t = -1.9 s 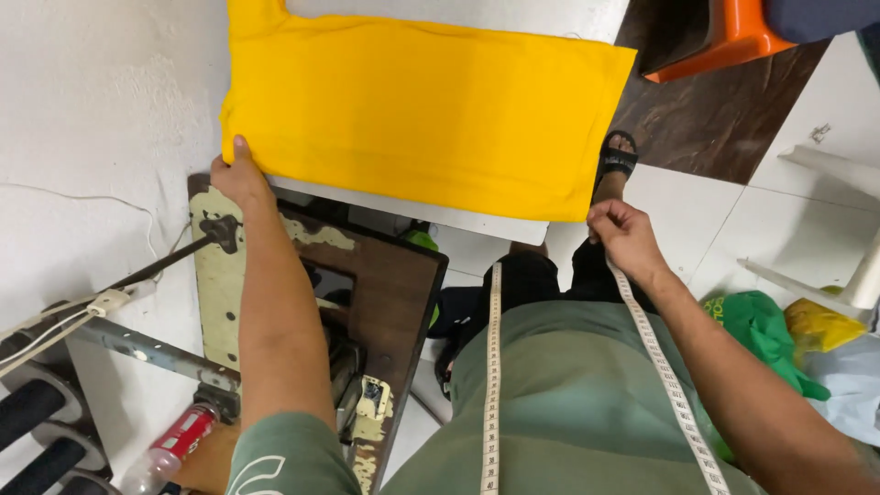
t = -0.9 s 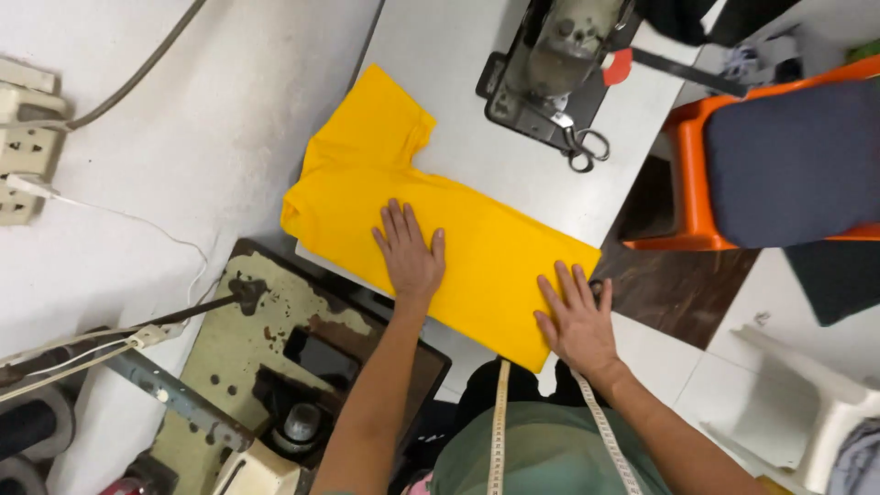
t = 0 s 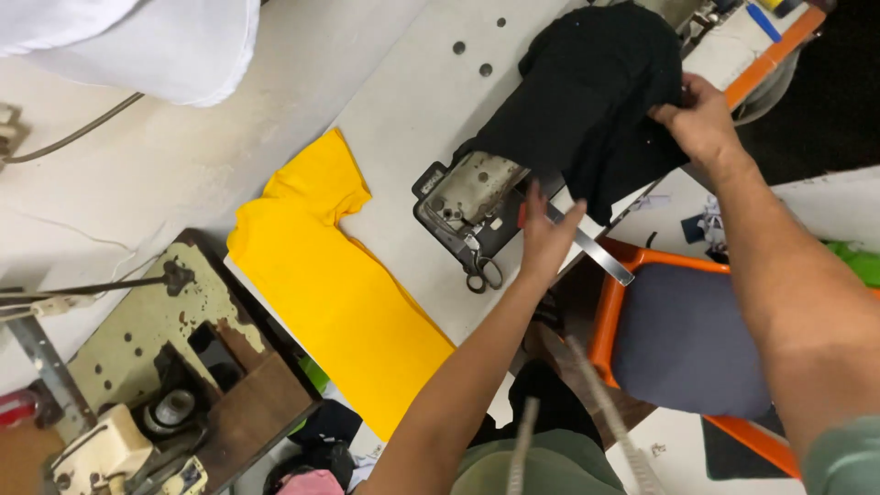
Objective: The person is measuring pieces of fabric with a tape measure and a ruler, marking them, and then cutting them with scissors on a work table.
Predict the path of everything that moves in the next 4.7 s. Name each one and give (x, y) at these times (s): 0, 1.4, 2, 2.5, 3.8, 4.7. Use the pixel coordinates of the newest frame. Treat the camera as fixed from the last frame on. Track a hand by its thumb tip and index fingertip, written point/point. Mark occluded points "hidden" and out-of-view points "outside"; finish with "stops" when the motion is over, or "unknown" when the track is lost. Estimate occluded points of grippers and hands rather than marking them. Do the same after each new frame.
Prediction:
black T-shirt: (591, 103) (150, 291) (324, 303) (321, 313) (317, 287) (328, 294)
left hand: (575, 205)/(535, 184) (0, 348)/outside (365, 402)/(363, 405) (263, 310)/(269, 312) (234, 260)/(218, 258) (247, 277)/(225, 270)
right hand: (653, 114)/(665, 82) (233, 201)/(254, 184) (433, 376)/(448, 363) (332, 229)/(348, 198) (355, 195)/(369, 200) (377, 199)/(391, 197)

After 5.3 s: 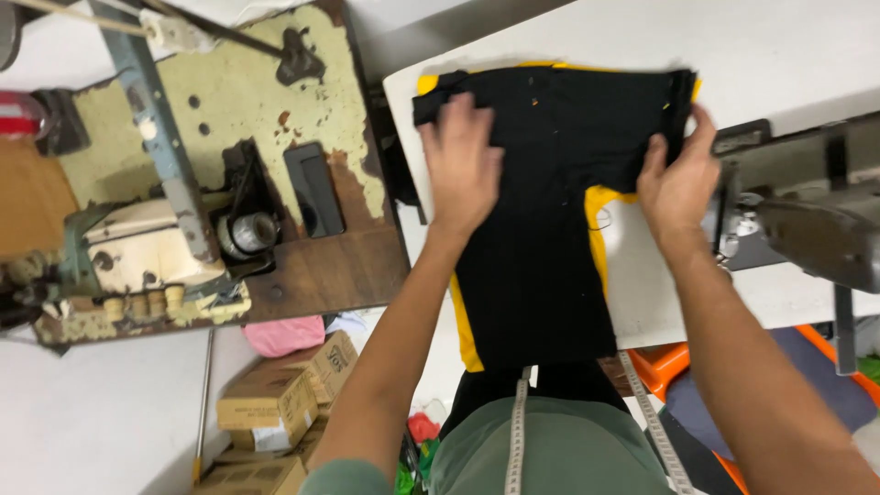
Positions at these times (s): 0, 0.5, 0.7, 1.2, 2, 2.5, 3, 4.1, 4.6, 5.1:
yellow T-shirt: (595, 227) (595, 227) (595, 227) (595, 227) (611, 215) (621, 231) stops
black T-shirt: (529, 213) (521, 213) (521, 213) (534, 256) (546, 245) (537, 234) (541, 243) (540, 224) (531, 226) (548, 256)
right hand: (660, 137)/(694, 106) (638, 166)/(662, 153) (608, 325)/(625, 308) (617, 351)/(636, 343) (612, 378)/(611, 367) (610, 387)/(621, 391) (559, 368)/(558, 382) (614, 349)/(631, 352) (617, 348)/(640, 344) (622, 343)/(640, 355)

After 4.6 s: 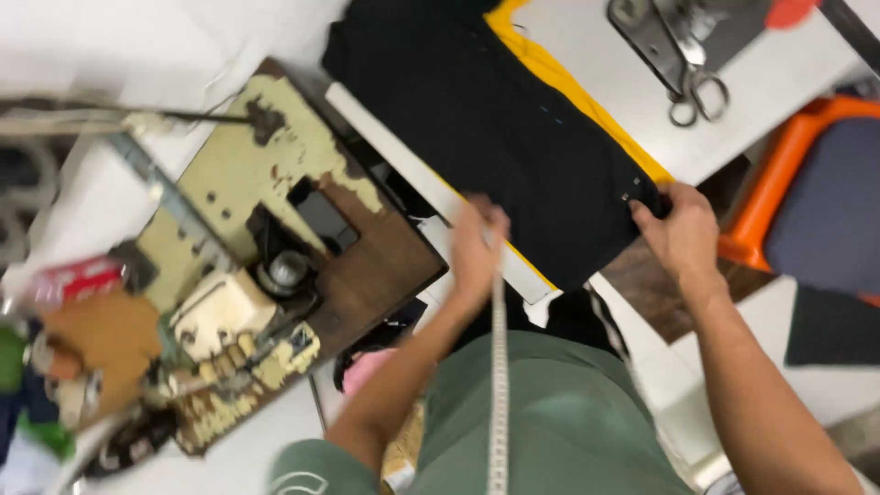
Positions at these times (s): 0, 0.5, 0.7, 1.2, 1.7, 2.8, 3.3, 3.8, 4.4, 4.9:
black T-shirt: (495, 138) (524, 153) (526, 150) (511, 143) (491, 130) (498, 91) (481, 106) (492, 99) (499, 109) (499, 109)
left hand: (499, 207)/(492, 201) (565, 279)/(559, 288) (562, 277)/(556, 281) (553, 271)/(540, 275) (449, 196)/(449, 211) (393, 51)/(385, 40) (397, 46)/(384, 42) (393, 36)/(377, 21) (473, 57)/(466, 4) (479, 12)/outside
right hand: (638, 202)/(661, 188) (642, 198)/(668, 200) (644, 196)/(668, 197) (646, 191)/(666, 172) (597, 201)/(597, 170) outside unknown

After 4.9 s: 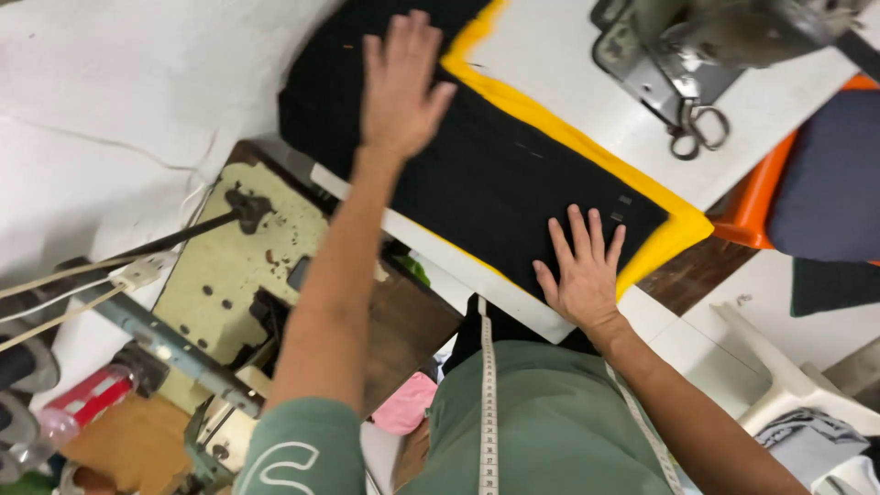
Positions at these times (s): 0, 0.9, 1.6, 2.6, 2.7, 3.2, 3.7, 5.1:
black T-shirt: (474, 165) (474, 165) (510, 188) (519, 183) (519, 181) (481, 165) stops
metal tailor's scissors: (685, 96) (685, 96) (685, 96) (685, 96) (685, 96) (685, 96) (678, 101) (579, 339)
left hand: (454, 86)/(435, 28) (544, 288)/(523, 264) (561, 304)/(555, 300) (562, 304)/(557, 299) (562, 307)/(558, 304) (553, 234)/(539, 207) (605, 239)/(615, 202) (618, 240)/(639, 199)
right hand: (535, 262)/(551, 219) (629, 259)/(634, 234) (637, 194)/(635, 189) (633, 180)/(641, 177) (637, 178)/(644, 176) (677, 177)/(672, 174) (687, 146)/(694, 124) (543, 354)/(557, 380)

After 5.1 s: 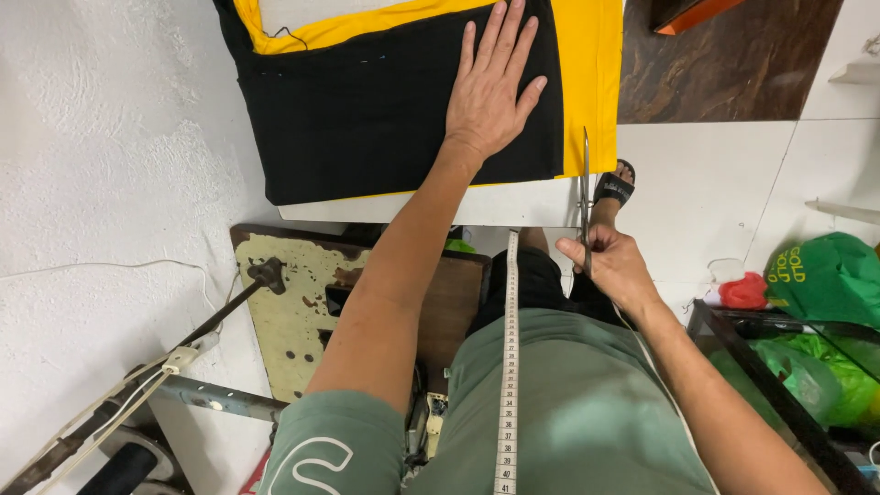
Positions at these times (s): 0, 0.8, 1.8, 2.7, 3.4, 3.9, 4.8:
metal tailor's scissors: (584, 203) (584, 181) (585, 142) (578, 85) (573, 39) (627, 33) outside
left hand: (546, 75)/(536, 18) (549, 55)/(535, 7) (556, 46)/outside (553, 49)/outside (553, 50)/outside (558, 50)/outside (539, 74)/(494, 50)
right hand: (559, 243)/(592, 260) (558, 220)/(598, 246) (558, 179)/(590, 202) (547, 124)/(578, 145) (534, 77)/(571, 111) (591, 66)/(606, 108) outside

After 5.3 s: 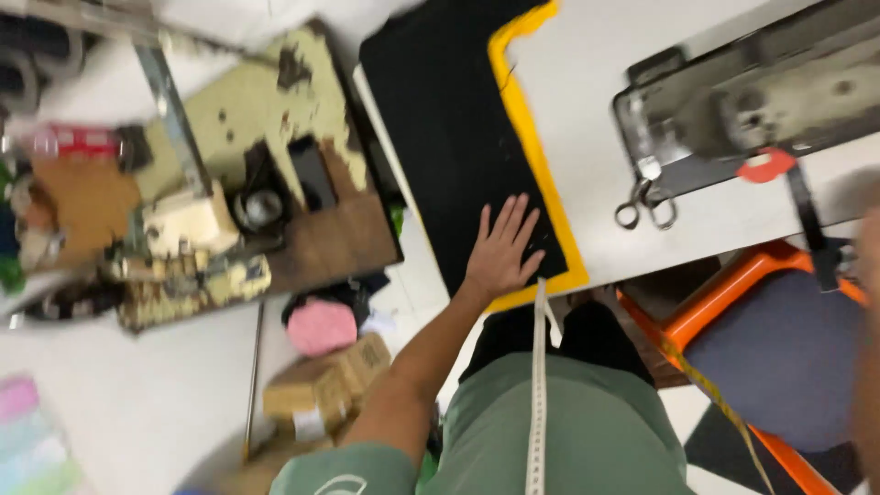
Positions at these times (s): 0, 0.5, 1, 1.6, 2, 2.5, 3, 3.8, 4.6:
yellow T-shirt: (527, 138) (527, 138) (527, 138) (527, 138) (527, 138) (527, 138) (527, 138) (469, 122) outside
black T-shirt: (461, 151) (461, 151) (454, 173) (429, 157) (411, 135) (531, 124) (851, 33) (878, 8) (878, 8)
orange pencil: hidden hidden hidden (517, 288) (522, 244) (652, 234) (607, 299) (574, 346) hidden
left hand: (545, 254)/(538, 211) (504, 243)/(484, 217) (454, 282)/(446, 287) (474, 279)/(470, 270) (455, 264)/(456, 257) outside outside (473, 153)/(481, 130) (494, 412)/(512, 398)

